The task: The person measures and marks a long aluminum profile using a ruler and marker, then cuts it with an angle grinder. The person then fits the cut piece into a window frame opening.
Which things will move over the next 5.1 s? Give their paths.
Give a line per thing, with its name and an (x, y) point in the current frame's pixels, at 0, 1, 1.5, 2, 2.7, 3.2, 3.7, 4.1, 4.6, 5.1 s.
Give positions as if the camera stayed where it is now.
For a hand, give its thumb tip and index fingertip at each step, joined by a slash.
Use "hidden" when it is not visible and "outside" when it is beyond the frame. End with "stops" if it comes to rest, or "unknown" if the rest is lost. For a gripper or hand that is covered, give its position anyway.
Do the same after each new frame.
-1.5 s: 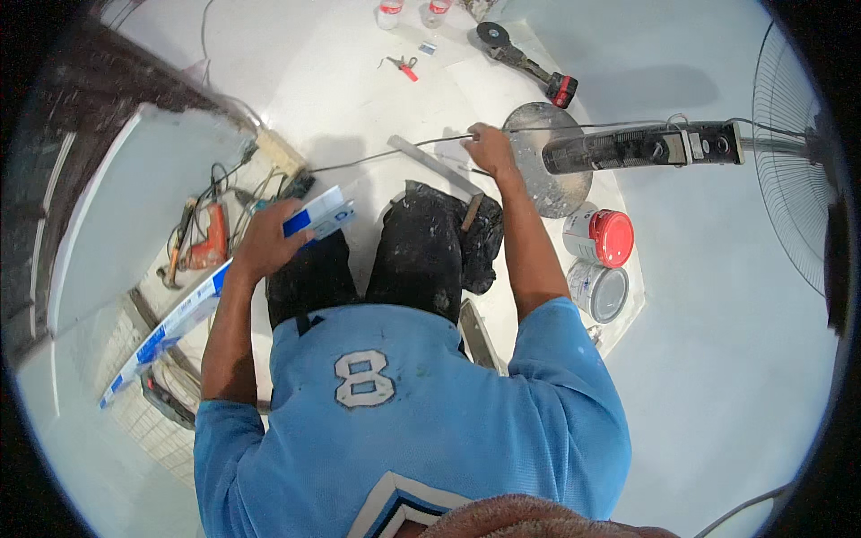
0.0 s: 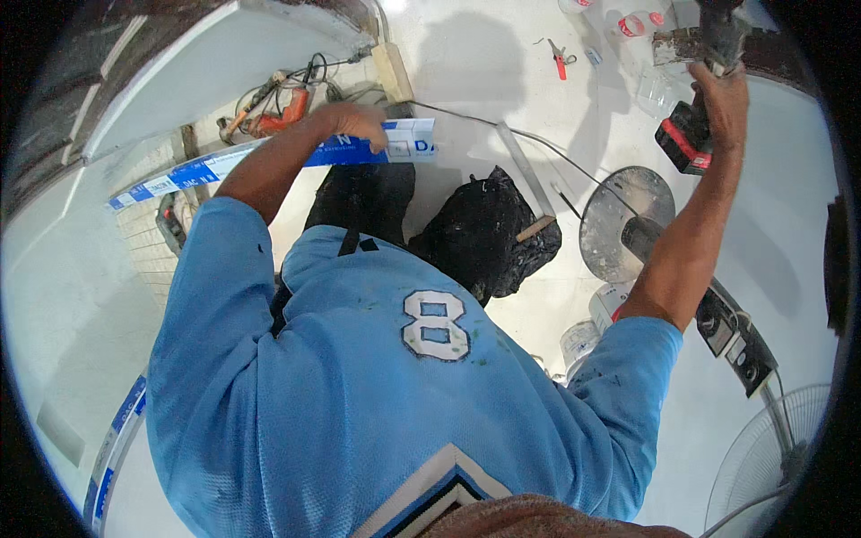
cordless angle grinder with red and black battery: (713, 87) (463, 237) (466, 234) stops
left hand: (368, 151)/(376, 142) (390, 149)/(402, 129) (394, 150)/(407, 130) (394, 150)/(405, 129) (395, 151)/(407, 129) (395, 153)/(407, 132) stops
right hand: (685, 58)/(696, 55) (450, 245)/(489, 227) (453, 241)/(491, 226) stops

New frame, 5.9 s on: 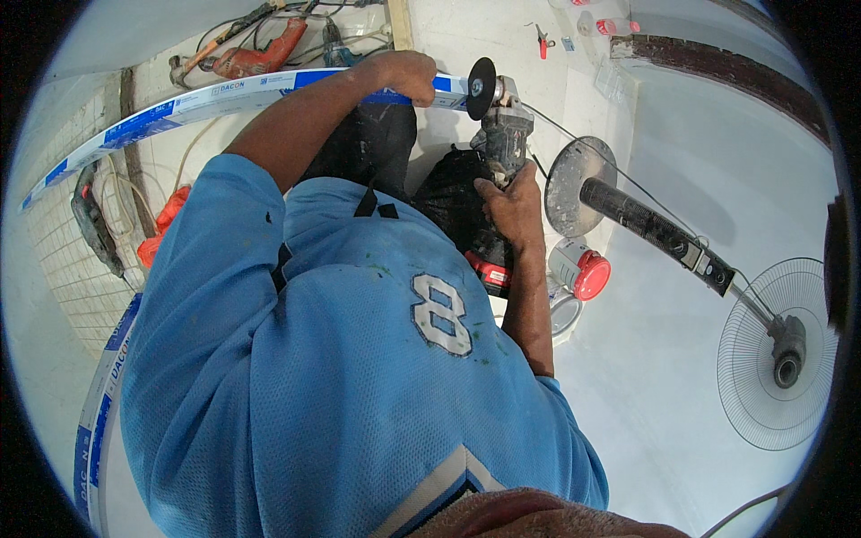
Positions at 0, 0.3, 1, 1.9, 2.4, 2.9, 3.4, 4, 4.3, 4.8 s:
cordless angle grinder with red and black battery: (502, 171) (502, 170) (501, 169) (502, 168) (501, 166) (524, 167) (503, 164) stops
right hand: (478, 183)/(510, 172) (478, 182)/(509, 171) (482, 177)/(510, 169) (479, 178)/(508, 170) (482, 173)/(509, 165) (495, 173)/(522, 162) (480, 176)/(505, 163) stops

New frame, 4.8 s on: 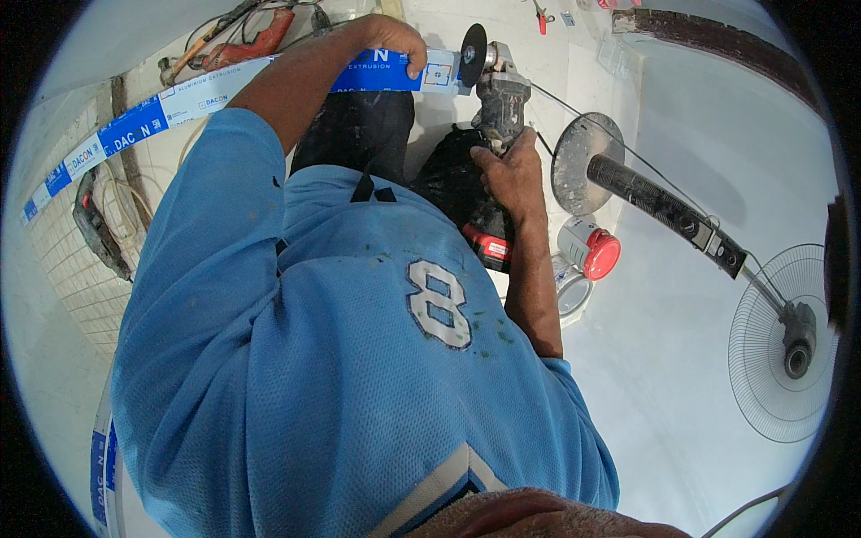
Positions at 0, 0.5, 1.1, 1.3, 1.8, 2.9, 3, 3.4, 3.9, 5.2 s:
cordless angle grinder with red and black battery: (500, 141) (499, 140) (498, 140) (498, 140) (497, 140) (498, 141) (497, 141) (497, 140) (498, 141) (584, 146)
left hand: (409, 78)/(414, 69) (410, 78)/(414, 70) (408, 79)/(415, 67) (409, 79)/(415, 65) (410, 77)/(409, 68) (411, 79)/(418, 63) (411, 79)/(417, 65) (410, 77)/(416, 65) (412, 78)/(416, 67) (403, 81)/(417, 44)
right hand: (480, 150)/(507, 141) (479, 151)/(508, 143) (478, 149)/(506, 141) (477, 150)/(506, 143) (477, 149)/(506, 142) (477, 149)/(504, 143) (476, 149)/(504, 143) (475, 149)/(505, 141) (475, 151)/(505, 141) (552, 151)/(575, 138)

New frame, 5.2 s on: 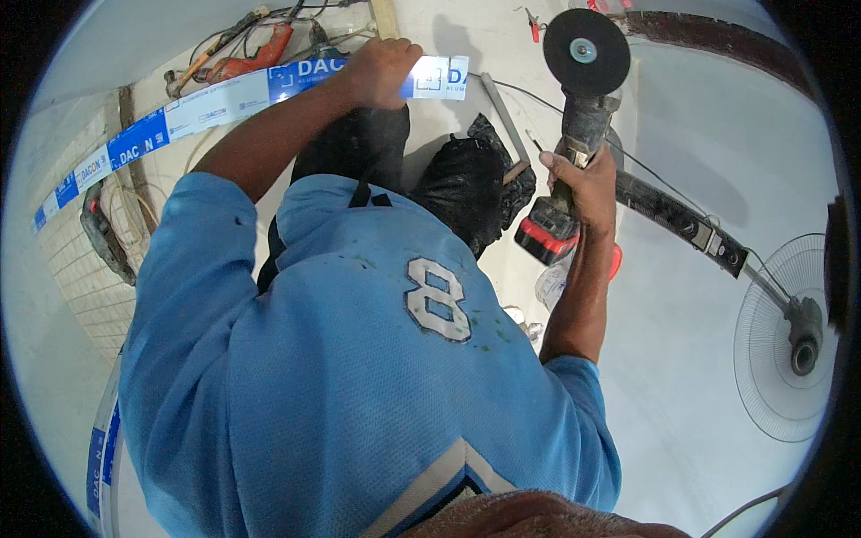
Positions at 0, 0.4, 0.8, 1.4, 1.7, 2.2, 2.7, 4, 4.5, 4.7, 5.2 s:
long aluminum profile with blue and white film: (231, 100) (236, 120) stops
cordless angle grinder with red and black battery: (576, 151) (590, 132) (581, 116) (576, 105) (574, 103) (574, 101) (573, 97) (565, 100) (562, 96) stops
left hand: (401, 93)/(413, 57) (396, 128)/(409, 83) (395, 130)/(407, 85) (397, 130)/(409, 85) stops
right hand: (544, 156)/(567, 143) (589, 164)/(585, 127) (587, 145)/(573, 108) (581, 135)/(564, 98) (581, 134)/(563, 96) (580, 127)/(564, 94) (581, 120)/(564, 92) (573, 121)/(557, 92) (571, 117)/(554, 89) stops

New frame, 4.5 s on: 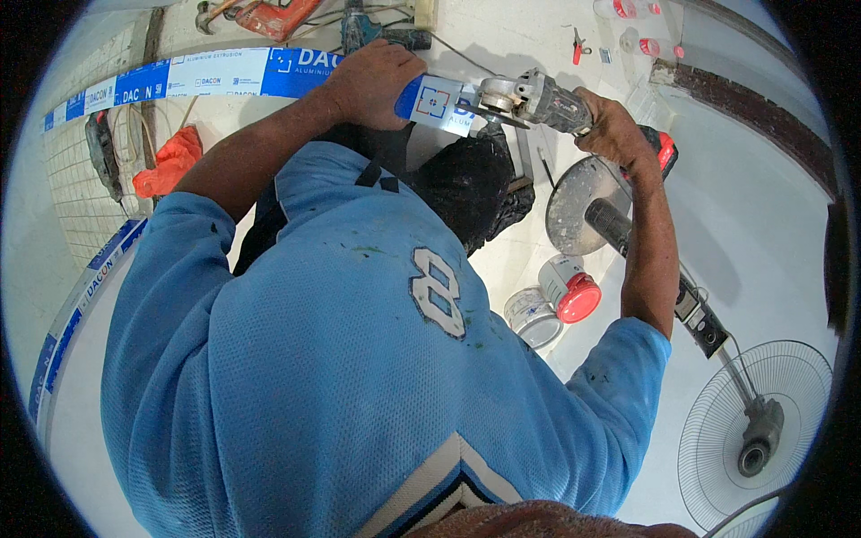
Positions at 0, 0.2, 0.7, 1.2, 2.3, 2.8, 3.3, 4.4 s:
long aluminum profile with blue and white film: (237, 73) (236, 72) (235, 72) (235, 73) (284, 66) (303, 60) (243, 58) (126, 94)
left hand: (402, 113)/(421, 67) (401, 113)/(420, 67) (401, 112)/(421, 67) (400, 112)/(422, 68) (368, 116)/(397, 72) (368, 125)/(398, 70) (382, 122)/(409, 67) (420, 158)/(441, 135)
right hand: (583, 142)/(573, 108) (582, 143)/(571, 108) (577, 144)/(566, 107) (577, 147)/(567, 111) (617, 115)/(611, 111) (608, 114)/(604, 115) (604, 113)/(592, 113) (349, 70)/(345, 33)

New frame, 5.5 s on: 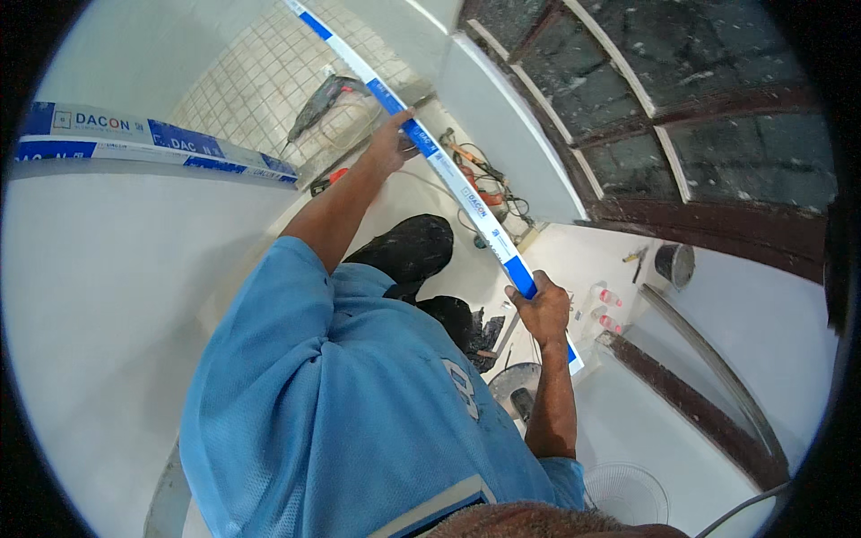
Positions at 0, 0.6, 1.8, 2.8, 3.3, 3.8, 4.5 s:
long aluminum profile with blue and white film: (424, 141) (389, 31) hidden outside outside outside hidden
left hand: (410, 111)/(414, 120) (403, 37)/(419, 50) outside outside outside outside outside
right hand: (509, 291)/(529, 291) (535, 318)/(552, 316) (608, 6)/outside (577, 64)/(583, 54) (587, 81)/(592, 72) (580, 121)/(585, 115) (558, 121)/(558, 118)

